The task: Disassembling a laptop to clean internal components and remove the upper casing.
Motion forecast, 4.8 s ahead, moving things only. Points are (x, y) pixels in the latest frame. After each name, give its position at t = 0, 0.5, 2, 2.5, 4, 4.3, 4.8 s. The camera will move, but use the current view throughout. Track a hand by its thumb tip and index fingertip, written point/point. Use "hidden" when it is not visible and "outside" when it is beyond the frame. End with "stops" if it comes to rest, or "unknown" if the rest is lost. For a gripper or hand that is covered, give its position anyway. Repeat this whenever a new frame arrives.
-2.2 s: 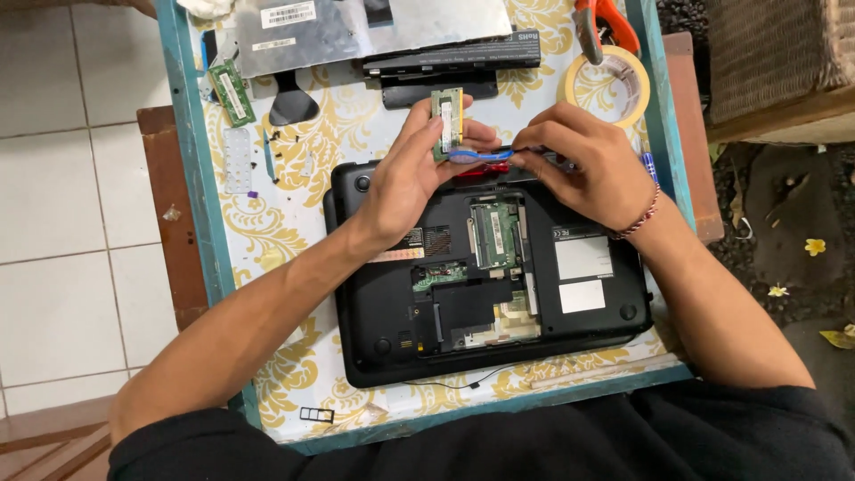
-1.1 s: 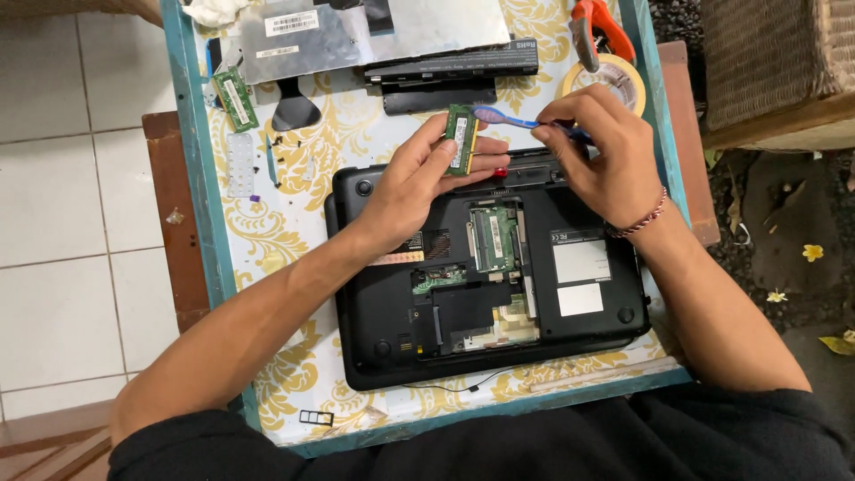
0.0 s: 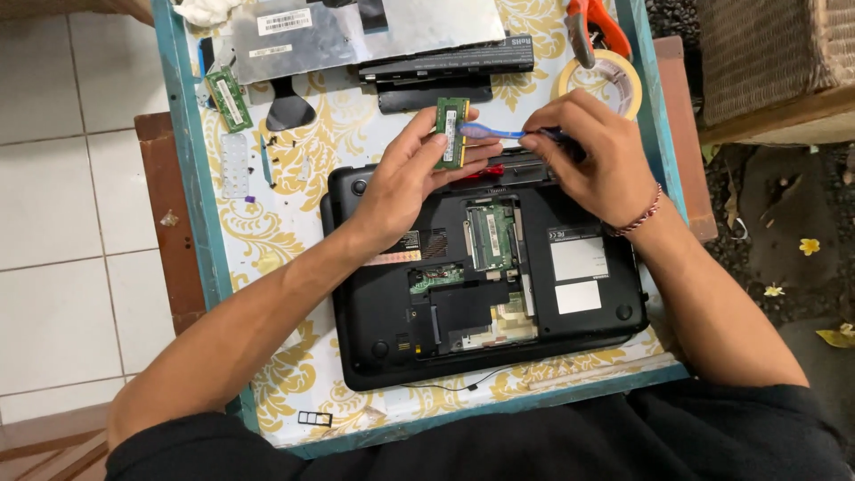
green RAM stick: (452, 132) (458, 141) (454, 130) (450, 124) (421, 132) stops
blue toothbrush: (518, 135) (506, 146) (504, 150) (544, 104) (532, 132) (535, 134) (525, 158)
left hand: (442, 138)/(474, 111) (444, 143)/(487, 120) (439, 139)/(477, 106) (439, 122)/(472, 102) (470, 202)/(459, 196) (470, 205)/(456, 201) (465, 197)/(457, 207)
right hand: (527, 135)/(525, 127) (513, 146)/(514, 139) (513, 146)/(509, 139) (554, 105)/(562, 109) (523, 138)/(538, 131) (522, 139)/(538, 132) (517, 162)/(523, 155)

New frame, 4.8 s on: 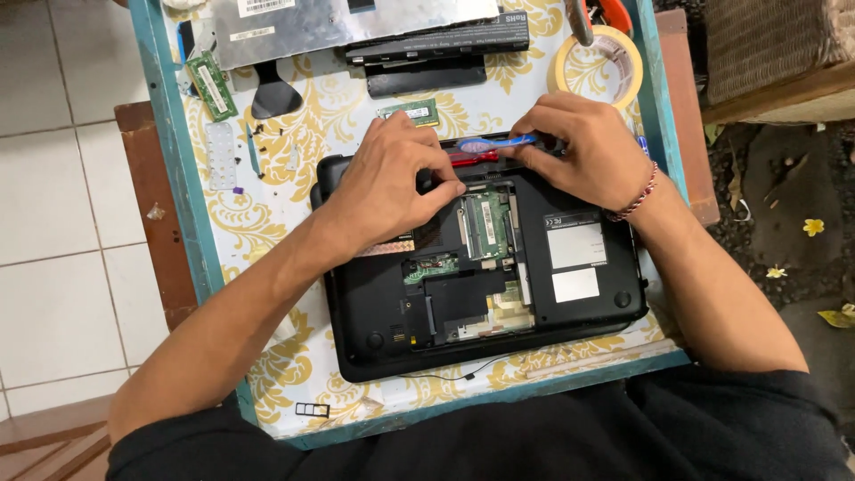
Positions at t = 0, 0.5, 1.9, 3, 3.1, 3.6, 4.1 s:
blue toothbrush: (518, 140) (566, 79) (572, 80) (549, 111) (546, 110) (561, 97) (595, 66)
left hand: (456, 182)/(448, 193) (407, 119)/(370, 149) (392, 99)/(347, 150) (401, 117)/(357, 156) (400, 116)/(364, 149) (402, 120)/(366, 141) (393, 115)/(341, 149)
right hand: (511, 145)/(517, 137) (556, 81)/(590, 103) (553, 78)/(609, 123) (527, 113)/(580, 127) (524, 109)/(575, 125) (550, 97)/(588, 120) (575, 63)/(629, 111)

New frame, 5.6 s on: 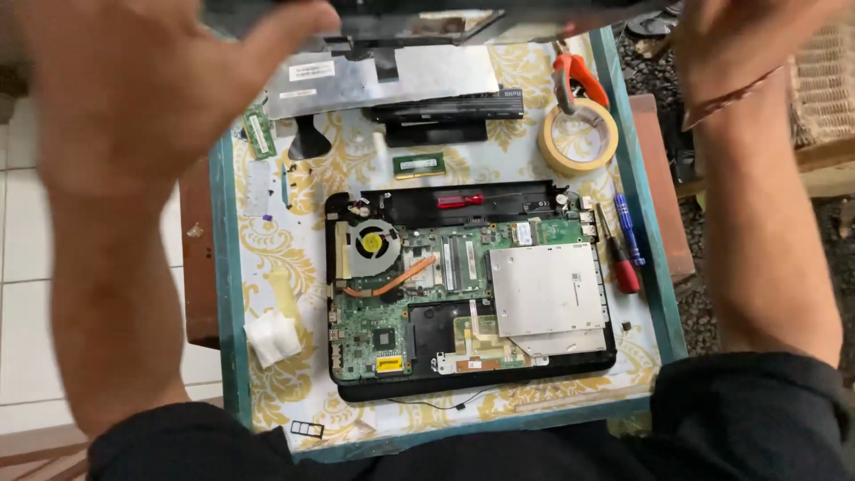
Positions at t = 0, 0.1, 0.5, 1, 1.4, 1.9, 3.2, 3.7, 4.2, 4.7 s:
blue toothbrush: hidden (658, 22) (571, 115) (552, 139) (525, 181) (459, 216) (493, 187) (499, 183) (493, 188) (490, 187)
black laptop bottom casing: hidden (455, 29) (430, 73) (431, 91) (422, 94) (419, 100) (420, 88) stops

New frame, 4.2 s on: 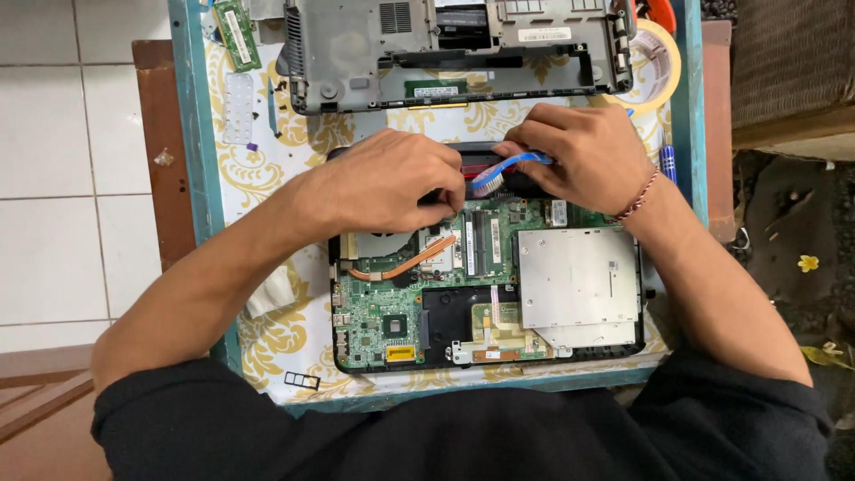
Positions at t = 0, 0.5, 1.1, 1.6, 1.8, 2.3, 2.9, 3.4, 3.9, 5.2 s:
blue toothbrush: (526, 156) (522, 154) (521, 153) (521, 150) (523, 152) (522, 149) (519, 147) stops

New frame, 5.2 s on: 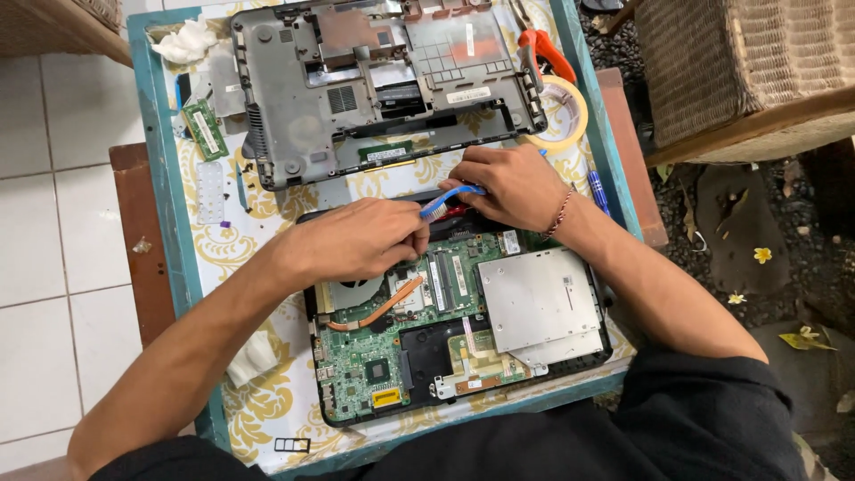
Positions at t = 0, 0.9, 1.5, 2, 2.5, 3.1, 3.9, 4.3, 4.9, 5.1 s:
blue toothbrush: (462, 190) (462, 188) (462, 188) (464, 187) (461, 188) (460, 228) (442, 245) (439, 249) (438, 247) (442, 242)
left hand: (417, 251)/(410, 255) (412, 254)/(410, 258) (409, 260)/(412, 258) (409, 263)/(414, 260) (407, 256)/(410, 256) (404, 257)/(403, 260) (411, 250)/(402, 253) (414, 250)/(391, 248) (417, 251)/(403, 252) (414, 257)/(408, 257)
right hand: (453, 187)/(457, 184) (455, 188)/(458, 183) (454, 189)/(457, 182) (453, 188)/(458, 182) (454, 189)/(457, 184) (440, 237)/(442, 233) (432, 243)/(440, 237) (427, 237)/(439, 237) (428, 237)/(443, 236) (434, 243)/(447, 236)

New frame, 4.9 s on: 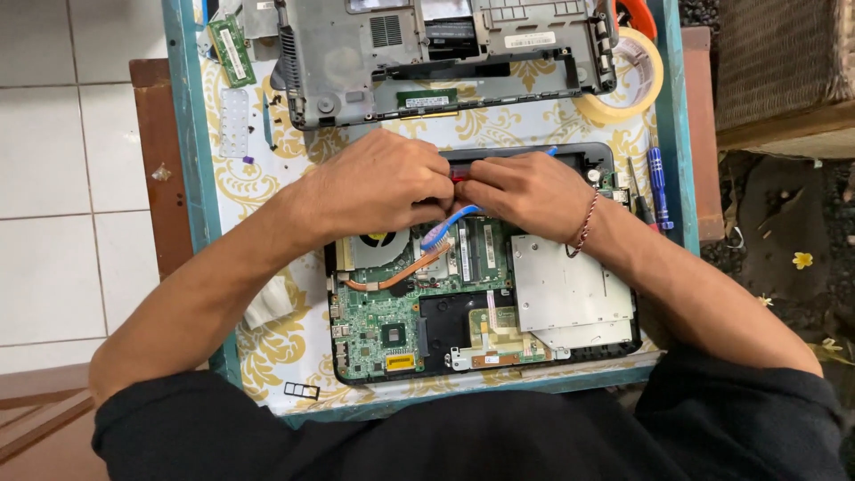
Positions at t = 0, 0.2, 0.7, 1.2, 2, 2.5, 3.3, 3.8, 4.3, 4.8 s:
blue toothbrush: (470, 210) (476, 204) (502, 168) (498, 158) (503, 141) (502, 140) (503, 138) (502, 138) (506, 140) (510, 144)
left hand: (447, 212)/(432, 211) (443, 217)/(437, 217) (444, 215)/(442, 217) (450, 214)/(443, 220) (439, 207)/(442, 214) (446, 209)/(442, 218) (442, 207)/(445, 210) (448, 218)/(445, 220) (385, 188)/(389, 188) (384, 190)/(390, 202)
right hand: (461, 198)/(477, 198) (467, 205)/(482, 199) (486, 177)/(498, 167) (482, 164)/(493, 156) (490, 152)/(501, 151) (492, 151)/(500, 150) (492, 148)/(504, 153) (493, 148)/(503, 151) (492, 151)/(504, 145) (495, 153)/(513, 149)

